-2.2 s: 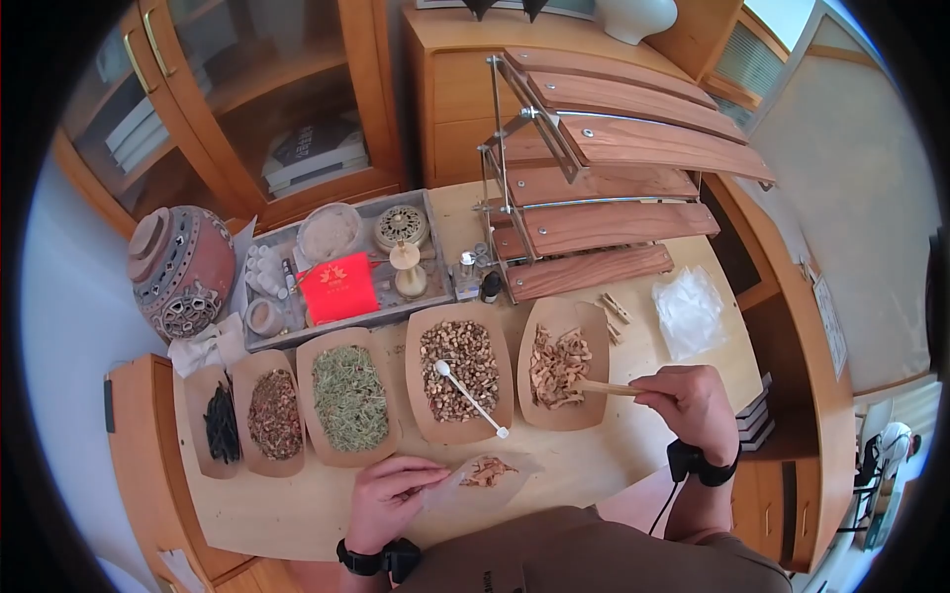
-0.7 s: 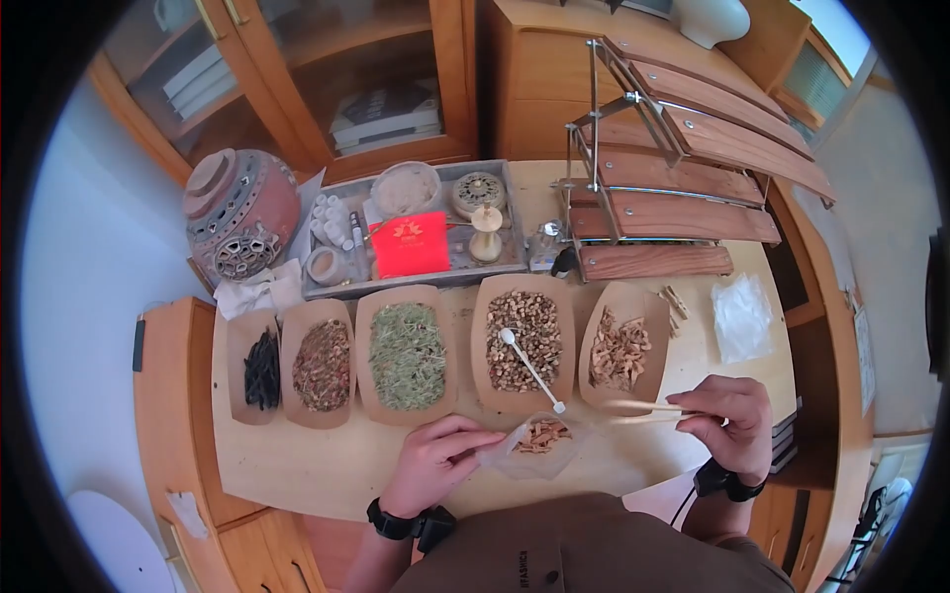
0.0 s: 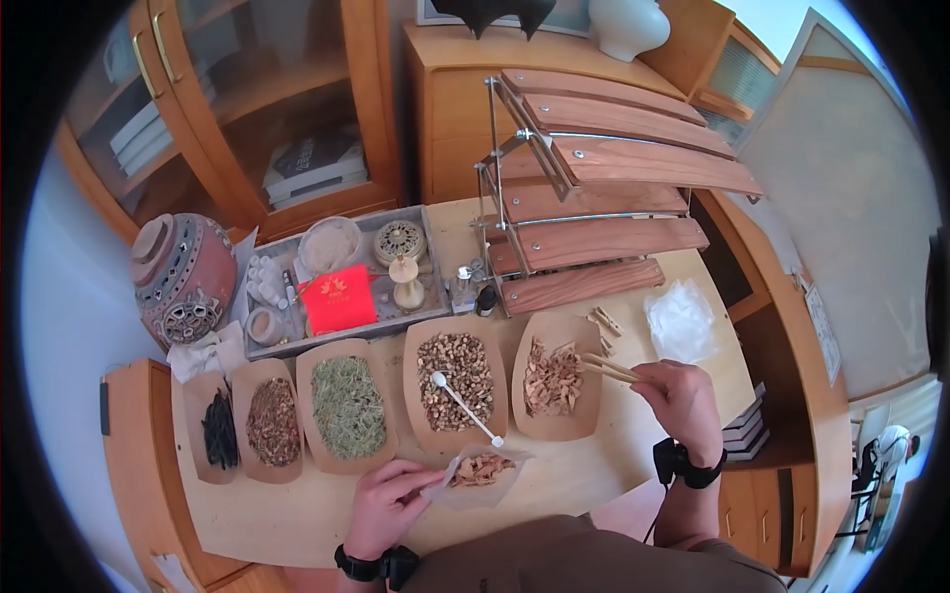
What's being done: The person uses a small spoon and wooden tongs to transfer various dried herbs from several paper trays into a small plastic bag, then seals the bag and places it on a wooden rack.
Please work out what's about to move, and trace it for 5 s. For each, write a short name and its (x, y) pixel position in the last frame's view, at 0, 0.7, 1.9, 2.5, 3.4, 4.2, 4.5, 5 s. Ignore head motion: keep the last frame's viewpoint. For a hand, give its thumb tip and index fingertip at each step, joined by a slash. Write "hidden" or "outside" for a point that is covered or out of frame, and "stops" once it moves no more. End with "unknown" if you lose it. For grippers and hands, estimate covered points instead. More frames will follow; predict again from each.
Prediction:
wooden tongs: (613, 369) (607, 373) (605, 376) (556, 460) (582, 377) (593, 358) (582, 367) (575, 364)
right hand: (638, 386)/(639, 374) (628, 391)/(629, 377) (632, 392)/(630, 378) (597, 465)/(588, 444) (610, 395)/(608, 379) (610, 377)/(612, 366) (601, 383)/(605, 373) (594, 381)/(599, 367)

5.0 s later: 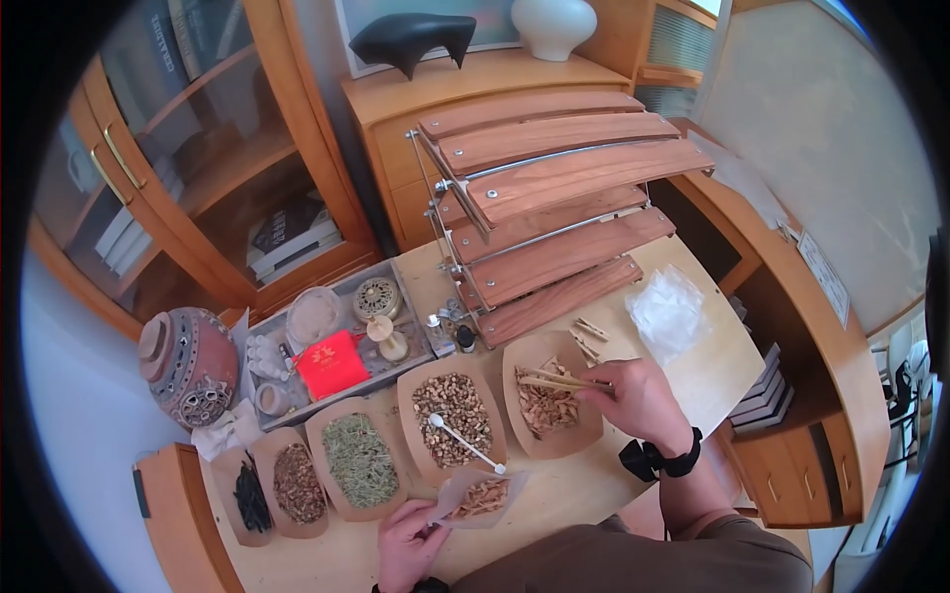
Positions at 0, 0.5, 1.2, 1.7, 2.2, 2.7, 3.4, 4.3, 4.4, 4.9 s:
wooden tongs: (561, 381) (559, 379) (577, 398) (576, 405) (570, 400) (571, 391) (553, 410) (568, 399) stops
right hand: (583, 393)/(586, 378) (588, 390)/(588, 376) (604, 425)/(598, 406) (603, 417)/(602, 401) (596, 411)/(594, 392) (598, 404)/(600, 390) (585, 424)/(583, 408) (594, 410)/(591, 393) stops

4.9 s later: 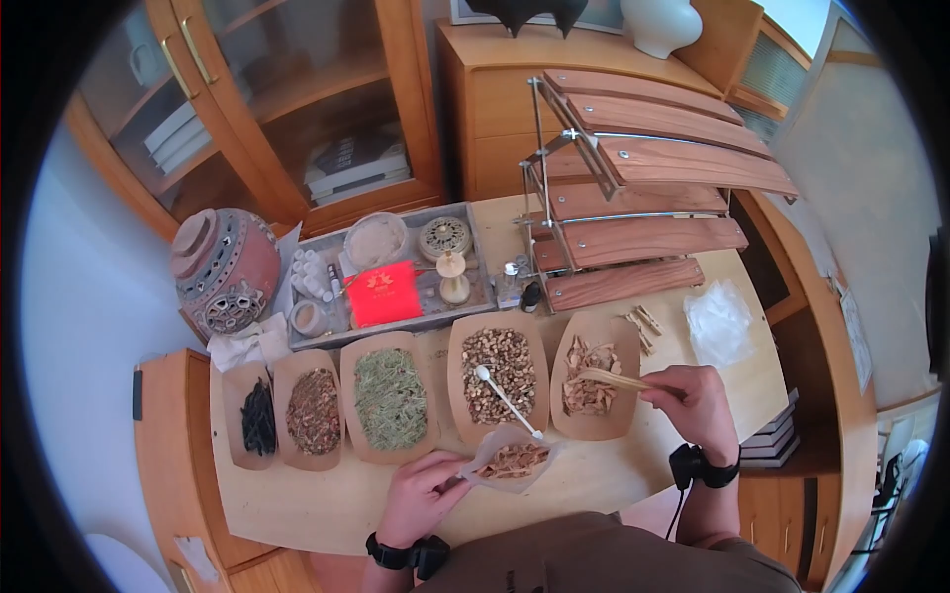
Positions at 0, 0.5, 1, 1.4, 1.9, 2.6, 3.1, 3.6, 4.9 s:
wooden tongs: (616, 380) (622, 386) (638, 366) (634, 370) (629, 373) (636, 380) (612, 396) (603, 381) (608, 395)
small translucent plastic bag: (511, 461) (512, 459) (510, 461) (510, 460) (510, 460) (506, 463) (510, 461) (510, 462) (516, 491)
left hand: (469, 482)/(469, 467) (472, 484)/(471, 465) (471, 484)/(471, 467) (472, 483)/(471, 465) (471, 483)/(471, 467) (465, 486)/(465, 466) (466, 485)/(468, 464) (467, 486)/(470, 465) (469, 488)/(494, 459)
right hand: (645, 396)/(646, 381) (642, 413)/(642, 390) (654, 385)/(655, 370) (653, 387)/(654, 373) (647, 392)/(650, 377) (656, 398)/(656, 384) (630, 413)/(630, 396) (623, 400)/(625, 384) (630, 412)/(632, 394)

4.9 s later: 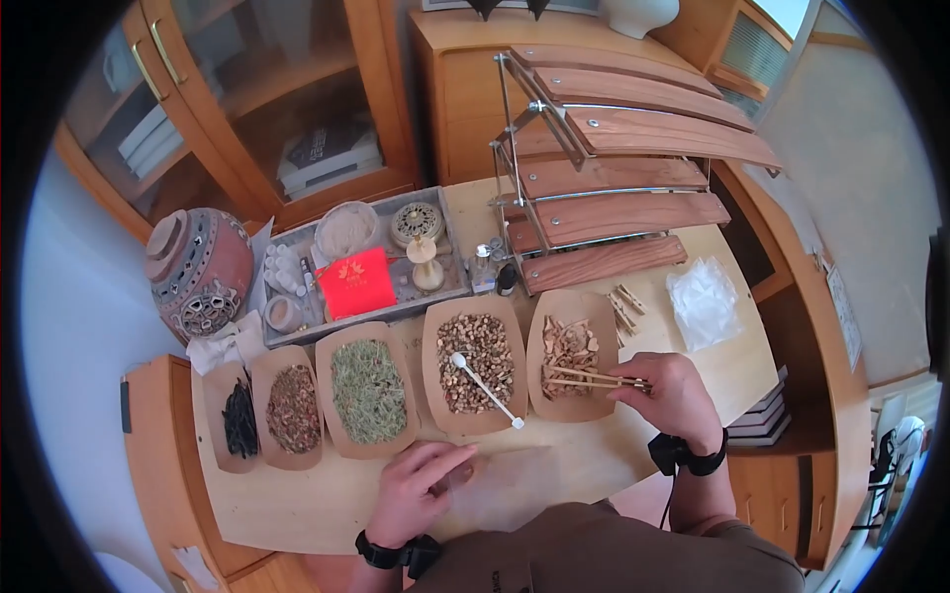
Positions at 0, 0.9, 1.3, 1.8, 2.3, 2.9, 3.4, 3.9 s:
left hand: (453, 481)/(476, 449) (472, 475)/(477, 457) stops

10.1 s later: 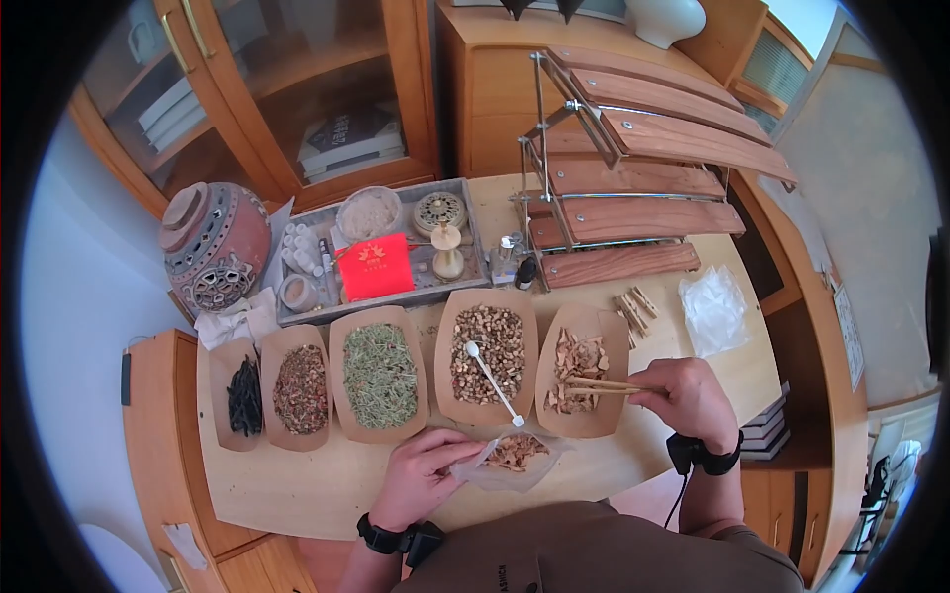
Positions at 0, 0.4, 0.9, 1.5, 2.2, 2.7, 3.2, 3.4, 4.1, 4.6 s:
wooden tongs: (607, 385) (600, 399) (606, 399) (581, 433) (608, 396) (606, 395) (605, 392) (612, 386) (600, 404) (598, 397)
right hand: (633, 401)/(632, 387) (626, 413)/(623, 397) (631, 409)/(630, 394) (615, 441)/(610, 419) (630, 413)/(631, 397) (628, 411)/(630, 397) (628, 411)/(625, 387) (635, 408)/(627, 379) (627, 420)/(614, 398) (624, 416)/(613, 392)

